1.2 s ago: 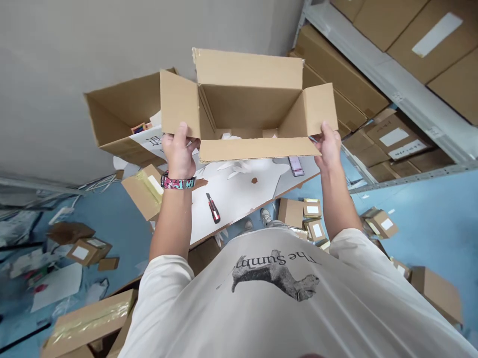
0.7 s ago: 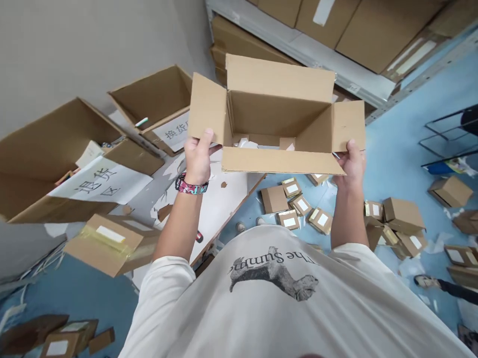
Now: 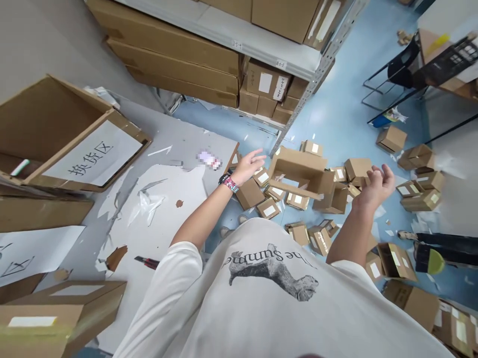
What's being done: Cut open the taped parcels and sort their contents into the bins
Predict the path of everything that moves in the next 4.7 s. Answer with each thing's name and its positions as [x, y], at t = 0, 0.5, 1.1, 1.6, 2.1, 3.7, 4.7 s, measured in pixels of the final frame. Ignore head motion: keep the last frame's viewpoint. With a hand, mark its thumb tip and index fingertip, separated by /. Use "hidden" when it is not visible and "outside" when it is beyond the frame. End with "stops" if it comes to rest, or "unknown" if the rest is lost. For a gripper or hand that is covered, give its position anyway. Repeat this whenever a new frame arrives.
small parcel with yellow tape: [56, 318] [56, 318] [56, 318] [20, 350] [42, 295] [168, 209] [173, 215]
left hand: [265, 162]/[263, 151] [192, 196]/[191, 189] [78, 316]/[38, 348] [35, 317]/[34, 320] [5, 328]/outside [153, 243]/[157, 237] [127, 245]/[138, 236]
right hand: [374, 170]/[380, 166] [243, 137]/[245, 134] [65, 229]/[78, 216] [53, 243]/[68, 230] [110, 197]/[118, 192] [181, 190]/[184, 190] [173, 193]/[170, 190]

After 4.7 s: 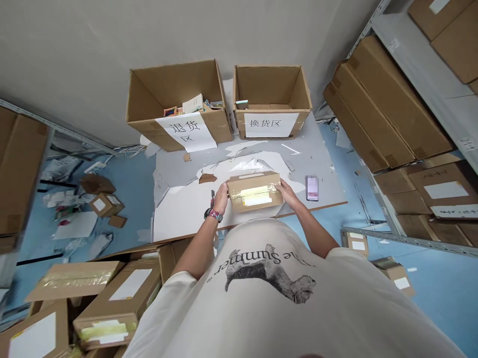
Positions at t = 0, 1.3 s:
small parcel with yellow tape: [255, 192] [256, 182]

